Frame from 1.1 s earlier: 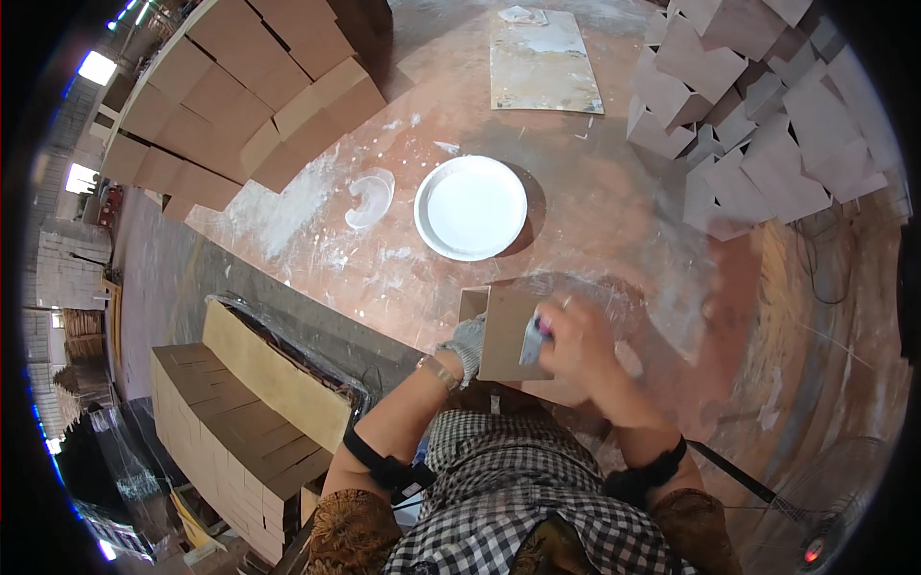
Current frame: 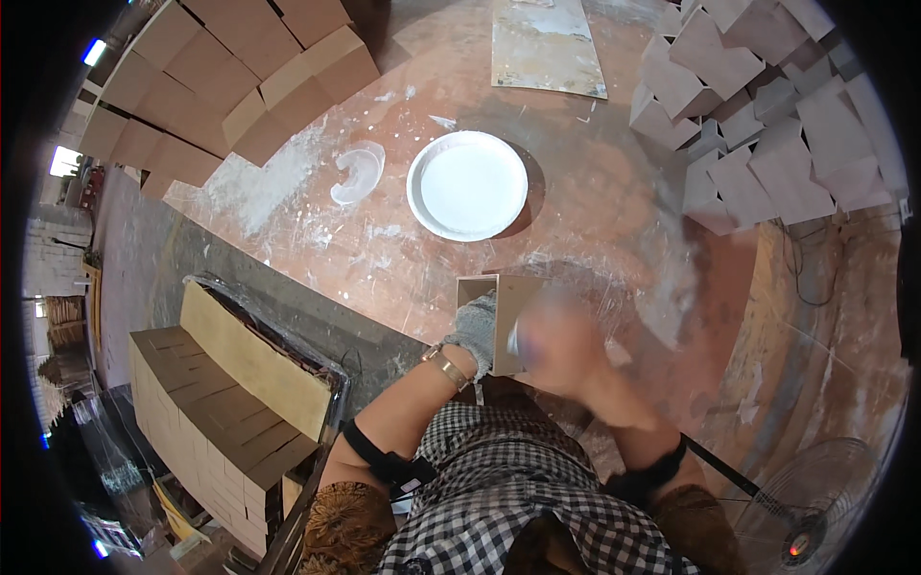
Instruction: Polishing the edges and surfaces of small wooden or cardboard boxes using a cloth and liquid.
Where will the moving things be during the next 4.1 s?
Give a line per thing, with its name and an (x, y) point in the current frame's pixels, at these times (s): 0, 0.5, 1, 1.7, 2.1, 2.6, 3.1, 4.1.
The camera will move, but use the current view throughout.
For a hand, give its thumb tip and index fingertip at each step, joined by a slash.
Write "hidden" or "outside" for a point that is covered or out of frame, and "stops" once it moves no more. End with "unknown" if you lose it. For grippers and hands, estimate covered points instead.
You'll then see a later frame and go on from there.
small open-ended brown box: (502, 323) (518, 324) (530, 324) (534, 325) (529, 323) (537, 321) (537, 324) (549, 324)
paint-stained brush with pink and purple handle: (520, 342) (542, 262) (560, 315) (556, 372) (529, 388) (577, 356) (576, 305) (571, 340)
left hand: (527, 335)/(524, 311) (544, 316)/(545, 301) (552, 317)/(553, 306) (542, 322)/(537, 306) (555, 324)/(553, 302) (553, 322)/(547, 303) (550, 316)/(548, 298) (569, 325)/(564, 309)
right hand: (533, 339)/(528, 326) (551, 287)/(546, 273) (565, 328)/(558, 312) (556, 374)/(552, 354) (541, 388)/(534, 371) (568, 339)/(564, 322) (574, 303)/(575, 294) (586, 344)/(582, 333)

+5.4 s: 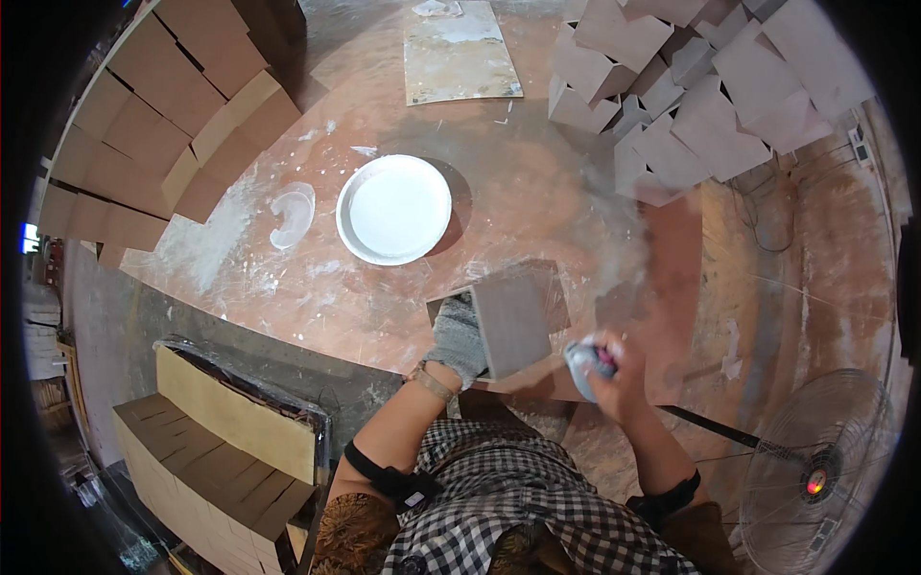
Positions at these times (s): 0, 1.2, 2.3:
small open-ended brown box: (495, 325) (469, 337) (462, 344)
paint-stained brush with pink and purple handle: (587, 365) (480, 393) (456, 348)
left hand: (507, 328)/(500, 306) (477, 344)/(478, 313) (478, 337)/(481, 315)
right hand: (581, 364)/(584, 351) (489, 380)/(479, 370) (460, 347)/(451, 334)

